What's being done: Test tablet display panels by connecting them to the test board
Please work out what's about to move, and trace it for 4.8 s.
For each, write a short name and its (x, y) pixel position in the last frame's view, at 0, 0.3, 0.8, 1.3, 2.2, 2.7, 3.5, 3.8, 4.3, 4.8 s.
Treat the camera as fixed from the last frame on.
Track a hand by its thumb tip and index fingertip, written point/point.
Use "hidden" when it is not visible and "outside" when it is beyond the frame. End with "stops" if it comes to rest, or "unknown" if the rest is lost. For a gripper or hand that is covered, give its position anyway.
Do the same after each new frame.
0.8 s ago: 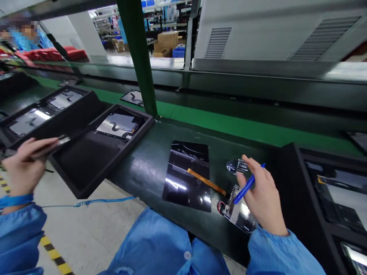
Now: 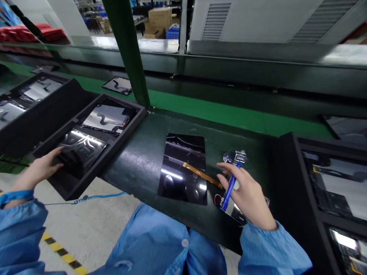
tablet display panel: (86, 151) (109, 152) stops
tablet display panel: (183, 168) (183, 168) (178, 179) (181, 175) (185, 167) (191, 163) (191, 163) (191, 163) (191, 163) (185, 168)
blue pen: (231, 187) (218, 189) (261, 196) (268, 200) (256, 200) (232, 200) (229, 201) (226, 201) (220, 204) (218, 221)
orange flex cable: (202, 175) (200, 172) (242, 174) (242, 171) (225, 176) (205, 181) hidden hidden hidden (214, 178)
right hand: (220, 174)/(218, 164) (209, 183)/(206, 169) (238, 173)/(235, 165) (240, 171)/(237, 173) (230, 176)/(226, 180) (210, 179)/(207, 180) (208, 181)/(206, 187) (207, 180)/(205, 186) (207, 183)/(205, 186) (189, 187)/(197, 198)

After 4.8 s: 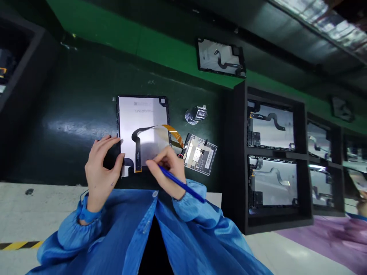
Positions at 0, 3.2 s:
blue pen: (181, 183) (219, 172)
right hand: (149, 159)/(159, 166) (216, 149)/(211, 143)

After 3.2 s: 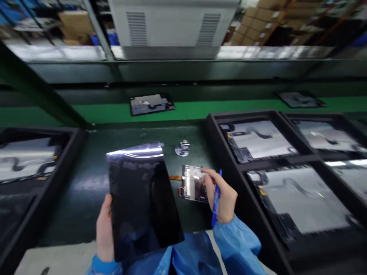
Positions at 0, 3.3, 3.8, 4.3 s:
blue pen: (217, 199) (202, 182) (197, 169) (197, 159)
clear protective film: hidden (176, 202) (129, 176) (151, 160)
right hand: (205, 176)/(200, 172) (170, 169)/(178, 172) (177, 177)/(179, 127) (184, 155)/(180, 132)

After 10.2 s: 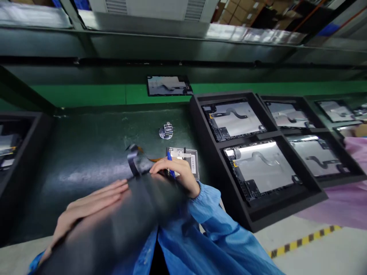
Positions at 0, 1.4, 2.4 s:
tablet display panel: (118, 225) (123, 190) (126, 188)
blue pen: (170, 163) (163, 179) (170, 148)
orange flex cable: (155, 160) (145, 174) (147, 159)
left hand: (105, 198)/(113, 197) (140, 176)/(141, 176) (78, 230)/(90, 225)
right hand: (153, 175)/(153, 175) (149, 175)/(156, 171) (165, 139)/(163, 122)

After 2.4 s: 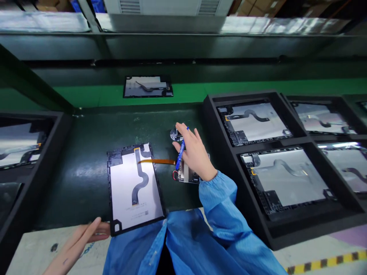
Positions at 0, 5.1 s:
tablet display panel: (20, 145) (26, 158)
blue pen: (181, 151) (177, 169)
left hand: (91, 224)/(102, 221) outside
right hand: (176, 141)/(174, 124) (170, 164)/(165, 155)

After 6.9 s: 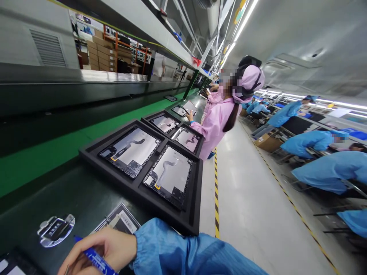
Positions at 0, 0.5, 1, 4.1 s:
tablet display panel: (14, 266) (14, 266) (14, 266) outside

